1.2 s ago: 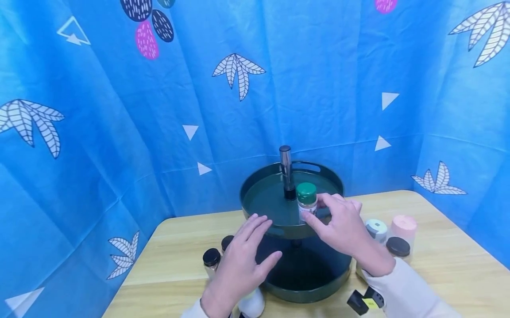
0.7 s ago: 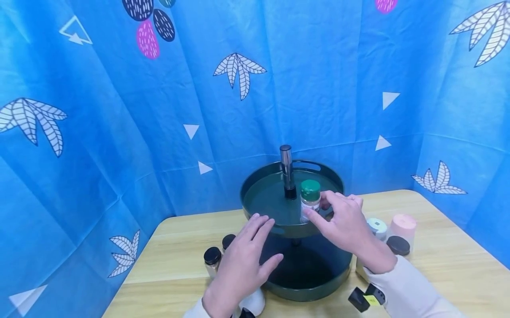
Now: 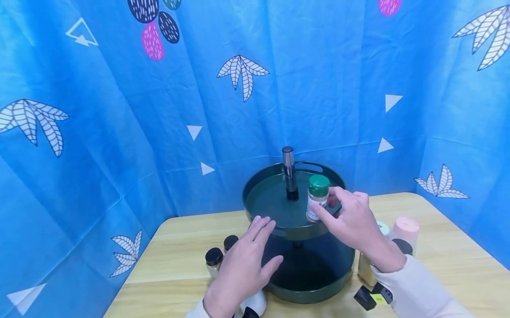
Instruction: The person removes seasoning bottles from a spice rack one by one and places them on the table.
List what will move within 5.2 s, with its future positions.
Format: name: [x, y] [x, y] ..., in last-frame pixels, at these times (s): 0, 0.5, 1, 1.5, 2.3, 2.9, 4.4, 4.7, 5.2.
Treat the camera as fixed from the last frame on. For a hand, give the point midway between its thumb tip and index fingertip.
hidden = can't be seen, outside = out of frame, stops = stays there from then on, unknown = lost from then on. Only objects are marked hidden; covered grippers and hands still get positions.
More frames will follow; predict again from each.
seasoning bottle with green cap: [318, 197] [322, 194] [326, 193] [331, 189] [340, 187] [352, 188] [364, 206] [368, 211] [371, 218]
right hand: [315, 203] [321, 199] [323, 198] [328, 193] [338, 188] [349, 191] [364, 208] [366, 212] [369, 219]

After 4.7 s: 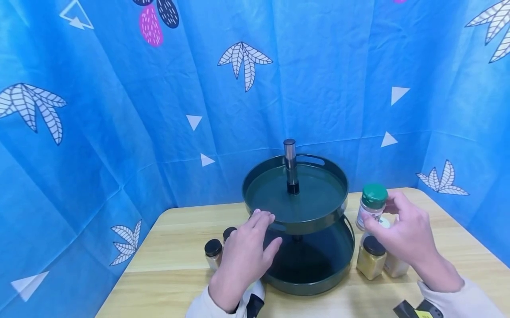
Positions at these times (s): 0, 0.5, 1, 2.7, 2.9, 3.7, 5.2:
seasoning bottle with green cap: [371, 207] [374, 214] [378, 220] [399, 253] [398, 255] [395, 267] [393, 271]
right hand: [369, 208] [372, 215] [375, 220] [396, 253] [395, 257] [389, 267] [388, 273]

